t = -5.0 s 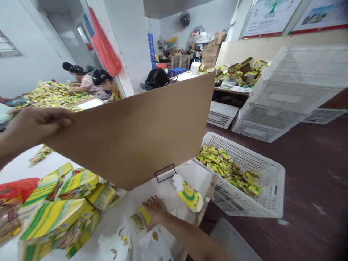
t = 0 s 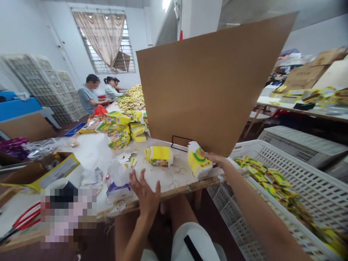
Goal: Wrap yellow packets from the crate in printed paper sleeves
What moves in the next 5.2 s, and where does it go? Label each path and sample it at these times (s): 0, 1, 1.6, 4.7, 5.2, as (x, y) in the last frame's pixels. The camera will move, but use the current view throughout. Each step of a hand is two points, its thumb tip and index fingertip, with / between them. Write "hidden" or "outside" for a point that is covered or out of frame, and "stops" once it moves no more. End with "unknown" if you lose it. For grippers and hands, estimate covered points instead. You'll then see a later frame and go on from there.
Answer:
yellow printed paper sleeve: hidden (177, 187) (158, 236) (218, 210) hidden
yellow printed paper sleeve: hidden hidden hidden (200, 171) (199, 155)
left hand: (156, 180)/(143, 170) (157, 207)/(167, 194) (157, 214)/(170, 203) unknown

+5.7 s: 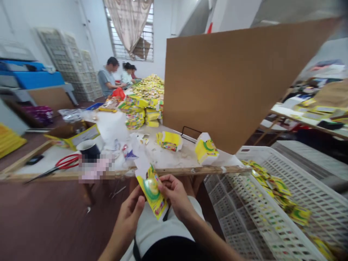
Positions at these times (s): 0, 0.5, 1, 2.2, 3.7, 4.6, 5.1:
yellow printed paper sleeve: (151, 188) (145, 197) (156, 211) (152, 208) hidden hidden hidden
yellow printed paper sleeve: hidden hidden hidden (204, 150) (208, 146) (213, 145) (222, 151)
left hand: (142, 197)/(148, 184) (145, 197)/(147, 187) (151, 206)/(149, 193) (149, 203)/(146, 187) (161, 202)/(162, 191) (217, 158)/(216, 152) (225, 167)/(225, 154)
right hand: (160, 183)/(161, 181) (147, 199)/(152, 199) (159, 199)/(156, 193) (154, 199)/(150, 187) (219, 153)/(217, 150) (225, 177)/(222, 177) (232, 157)/(227, 159)

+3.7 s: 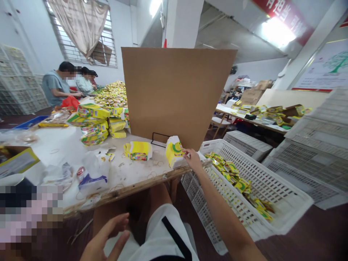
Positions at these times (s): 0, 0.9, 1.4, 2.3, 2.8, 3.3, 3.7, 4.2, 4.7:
yellow printed paper sleeve: (175, 149) (178, 148) (184, 154) (96, 259) outside outside (119, 257) hidden hidden
left hand: (126, 231)/(127, 216) (183, 160)/(182, 154) (188, 169)/(186, 156) (91, 259)/(90, 245) unknown
right hand: (185, 155)/(183, 152) (193, 176)/(191, 177) (193, 158)/(190, 160) (105, 258)/(109, 260) (126, 251)/(120, 243) (129, 229)/(122, 220) (122, 231)/(118, 215) (191, 151)/(197, 144) (177, 151)/(177, 155)

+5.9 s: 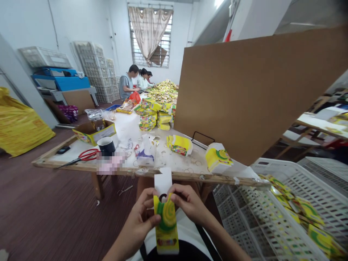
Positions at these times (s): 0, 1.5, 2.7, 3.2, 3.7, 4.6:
yellow printed paper sleeve: (219, 156) (220, 154) (151, 198) (157, 201) (163, 205) (160, 205)
left hand: (162, 213)/(158, 196) (157, 204)/(155, 186) (142, 194)/(152, 188) unknown
right hand: (169, 197)/(167, 202) (230, 157)/(235, 160) (156, 201)/(150, 197) unknown

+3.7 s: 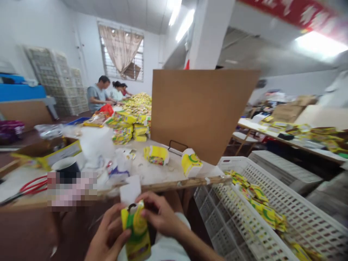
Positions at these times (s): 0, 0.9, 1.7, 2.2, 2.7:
yellow printed paper sleeve: hidden (184, 162) (194, 156) (117, 207) (114, 208)
right hand: (139, 215)/(137, 206) (130, 217)/(127, 202) (200, 155)/(202, 158) (127, 206)/(128, 206) (122, 215)/(127, 220)

